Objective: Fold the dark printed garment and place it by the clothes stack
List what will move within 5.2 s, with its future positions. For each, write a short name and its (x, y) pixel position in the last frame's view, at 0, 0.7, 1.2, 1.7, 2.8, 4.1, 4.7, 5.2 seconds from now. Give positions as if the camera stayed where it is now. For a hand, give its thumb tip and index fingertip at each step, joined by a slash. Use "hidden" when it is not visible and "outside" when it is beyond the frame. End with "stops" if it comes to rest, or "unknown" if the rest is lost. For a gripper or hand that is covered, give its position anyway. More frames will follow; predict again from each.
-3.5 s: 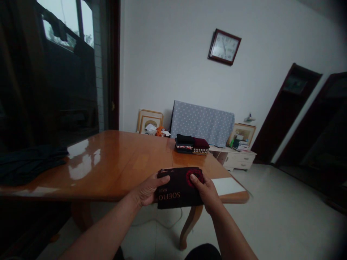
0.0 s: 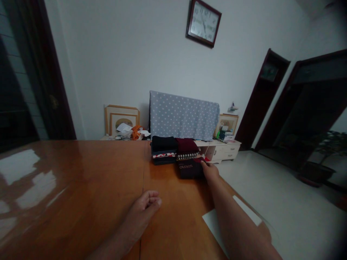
left hand: (161, 199)/(160, 197) (162, 200)/(161, 200) (163, 201)/(162, 201) (163, 200)/(162, 201) (163, 201)/(162, 200) (158, 199)/(159, 198) (152, 192)/(154, 199) (152, 192)/(154, 199)
right hand: (202, 162)/(204, 162) (202, 178)/(195, 165) (202, 176)/(194, 164) (201, 176)/(194, 163) (197, 165)/(198, 161) (184, 169)/(186, 174) (161, 184)/(164, 195) (158, 190)/(160, 199)

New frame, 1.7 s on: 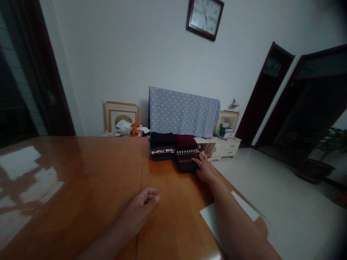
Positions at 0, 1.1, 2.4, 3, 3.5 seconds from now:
left hand: (160, 196)/(159, 196) (160, 196)/(159, 196) (155, 194)/(156, 193) (149, 187)/(151, 194) (149, 187)/(151, 194)
right hand: (200, 172)/(193, 159) (195, 162)/(197, 157) (182, 165)/(184, 170) (159, 180)/(162, 191) (155, 186)/(158, 194)

